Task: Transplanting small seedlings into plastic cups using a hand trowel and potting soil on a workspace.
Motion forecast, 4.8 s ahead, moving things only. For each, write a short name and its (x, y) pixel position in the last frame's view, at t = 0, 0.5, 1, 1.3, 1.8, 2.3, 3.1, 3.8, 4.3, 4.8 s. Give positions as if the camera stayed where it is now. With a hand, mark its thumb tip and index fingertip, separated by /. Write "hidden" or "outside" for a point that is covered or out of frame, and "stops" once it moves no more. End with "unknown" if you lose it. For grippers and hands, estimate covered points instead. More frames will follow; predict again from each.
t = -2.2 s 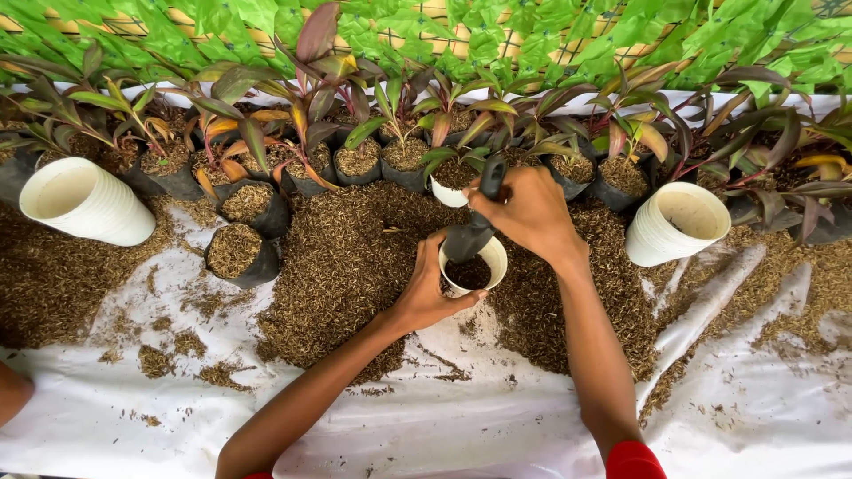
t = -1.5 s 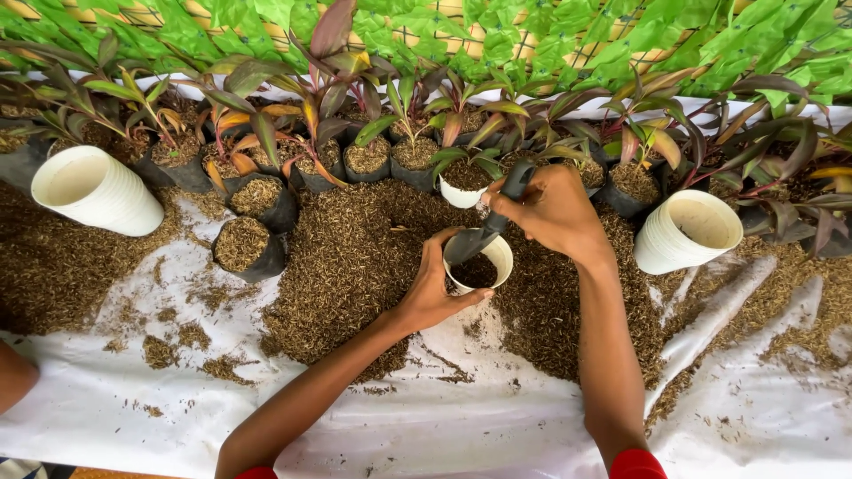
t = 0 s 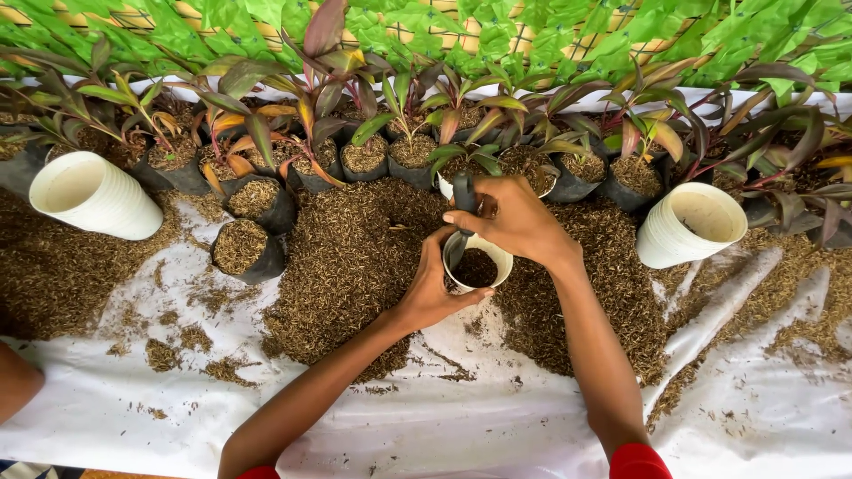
black hand trowel: (462, 225) (468, 226) (472, 238) (476, 234) (487, 231) (492, 220) (494, 240) (485, 231) (489, 219) (477, 227)
left hand: (489, 291)/(455, 227) (490, 293)/(454, 230) (483, 279)/(447, 227) (480, 276)/(446, 227) (486, 291)/(456, 235) (489, 302)/(459, 238) (491, 305)/(456, 249) (484, 294)/(451, 244) (483, 297)/(448, 235) (482, 297)/(447, 233)
right hand: (455, 217)/(452, 200) (458, 227)/(459, 206) (471, 241)/(457, 222) (498, 240)/(471, 225) (512, 234)/(486, 207) (491, 205)/(497, 181) (493, 242)/(493, 224) (478, 220)/(491, 212) (488, 188)/(505, 194) (467, 230)/(477, 224)

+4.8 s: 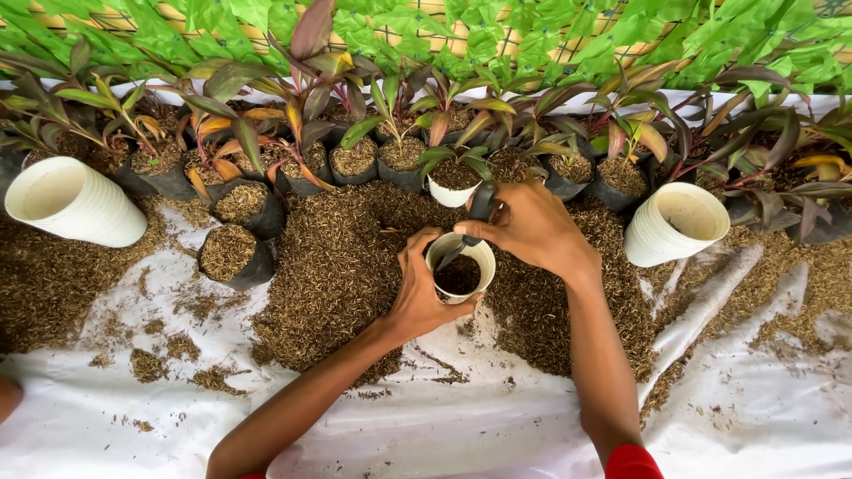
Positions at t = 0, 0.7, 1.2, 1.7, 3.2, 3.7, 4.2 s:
white plastic cup with soil: (459, 269) (461, 269) (462, 267) (459, 268) (458, 262) (451, 257) (449, 255)
black hand trowel: (469, 229) (461, 217) (456, 227) (465, 224) (467, 221) (458, 214) (455, 226)
left hand: (474, 299)/(439, 235) (467, 301)/(440, 234) (466, 298)/(435, 232) (469, 295)/(432, 228) (468, 288)/(427, 229) (466, 280)/(419, 227) (465, 278)/(416, 229)
right hand: (459, 233)/(469, 226) (462, 212)/(468, 196) (458, 223)/(460, 209) (459, 212)/(467, 198) (466, 200)/(474, 202) (468, 187)/(473, 185) (453, 221)/(450, 206)

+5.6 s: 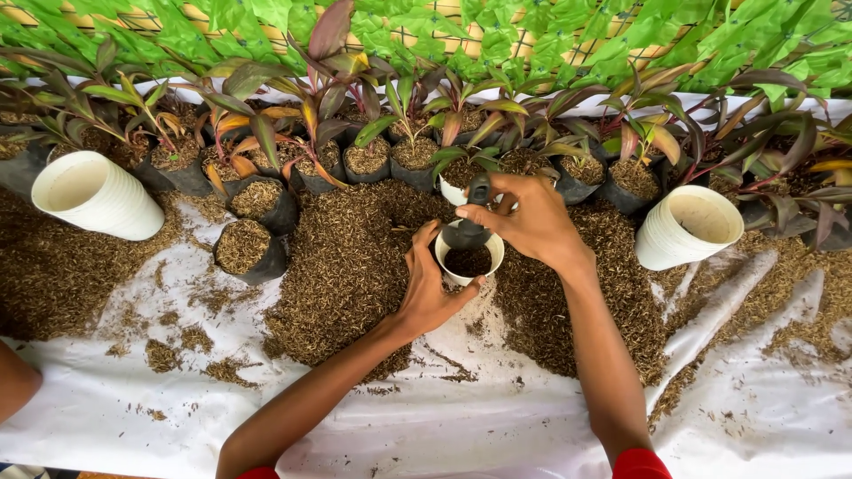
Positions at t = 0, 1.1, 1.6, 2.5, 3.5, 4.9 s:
right hand: (471, 211)/(470, 197) (473, 208)/(474, 196) (471, 213)/(473, 201) (482, 193)/(486, 194) (485, 204)/(490, 199) (476, 199)/(473, 187)

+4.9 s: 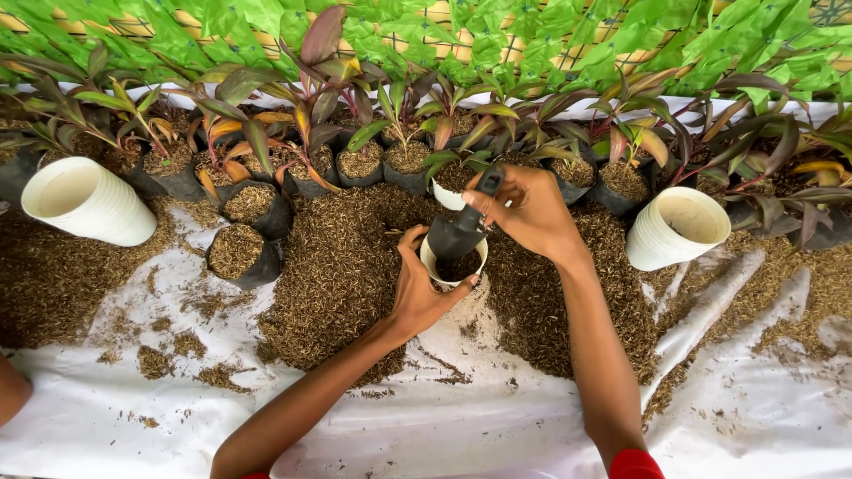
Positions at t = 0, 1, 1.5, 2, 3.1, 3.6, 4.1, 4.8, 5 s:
left hand: (471, 281)/(423, 230) (464, 291)/(434, 223) (470, 287)/(433, 229) (468, 279)/(432, 232) (451, 288)/(433, 230) (451, 285)/(429, 236) (440, 264)/(426, 231) (462, 282)/(435, 224) (472, 291)/(436, 227)
right hand: (469, 201)/(466, 190) (471, 190)/(473, 178) (460, 207)/(460, 193) (472, 190)/(474, 180) (475, 197)/(475, 188) (478, 205)/(473, 191) (479, 201)/(475, 194) (498, 200)/(489, 192) (494, 202)/(489, 196)

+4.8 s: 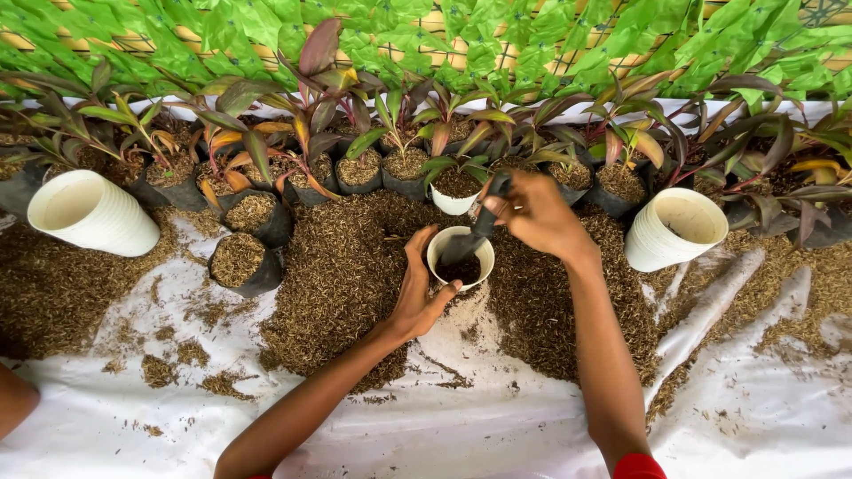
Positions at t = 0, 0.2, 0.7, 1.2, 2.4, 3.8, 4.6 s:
white plastic cup with soil: (461, 261) (459, 260) (416, 242) (416, 248) (426, 261) (384, 242) (381, 240)
black hand trowel: (477, 229) (476, 226) (572, 224) (536, 218) (488, 212) (454, 233) (442, 247)
left hand: (460, 287)/(432, 231) (470, 296)/(433, 233) (435, 266)/(375, 235) (423, 272)/(375, 235) (419, 285)/(388, 243) (376, 267)/(339, 234) (373, 265)/(339, 233)
right hand: (493, 206)/(485, 198) (489, 207)/(484, 202) (591, 216)/(570, 205) (550, 197)/(530, 177) (500, 173)/(480, 171) (476, 185)/(459, 179) (454, 199)/(439, 194)

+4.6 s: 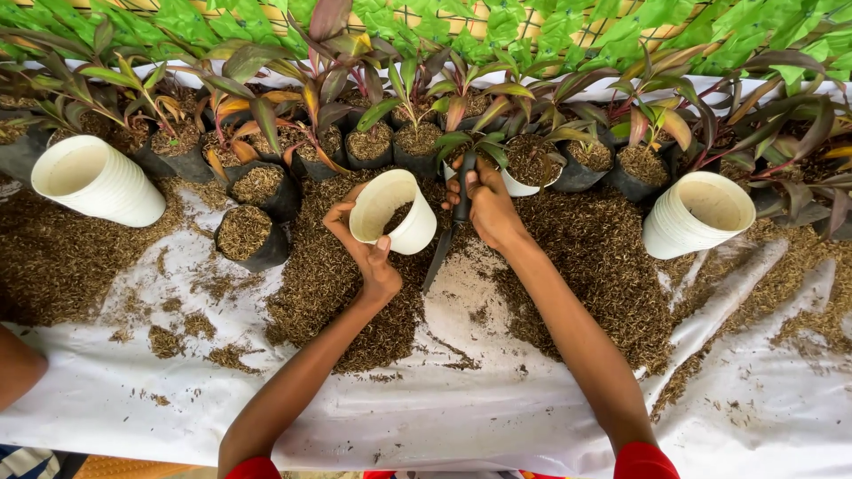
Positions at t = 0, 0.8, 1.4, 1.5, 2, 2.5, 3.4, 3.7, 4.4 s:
white plastic cup with soil: (393, 213) (478, 265) (483, 270) (482, 269) (483, 268) (482, 268) (474, 254) stops
black hand trowel: (454, 224) (542, 186) (492, 195) (480, 198) (474, 201) (470, 200) (531, 201) stops
left hand: (384, 239)/(348, 204) (474, 302)/(460, 236) (488, 307)/(479, 248) (487, 308)/(480, 249) (485, 308)/(479, 250) (485, 307)/(479, 249) (477, 293)/(466, 221) (473, 290)/(465, 217) (470, 291)/(457, 223)
right hand: (469, 174)/(454, 168) (574, 113)/(565, 151) (540, 144)/(533, 174) (528, 145)/(518, 174) (518, 149)/(516, 178) (527, 153)/(524, 183) (583, 123)/(586, 154) (577, 122)/(580, 150) (572, 119)/(577, 148)

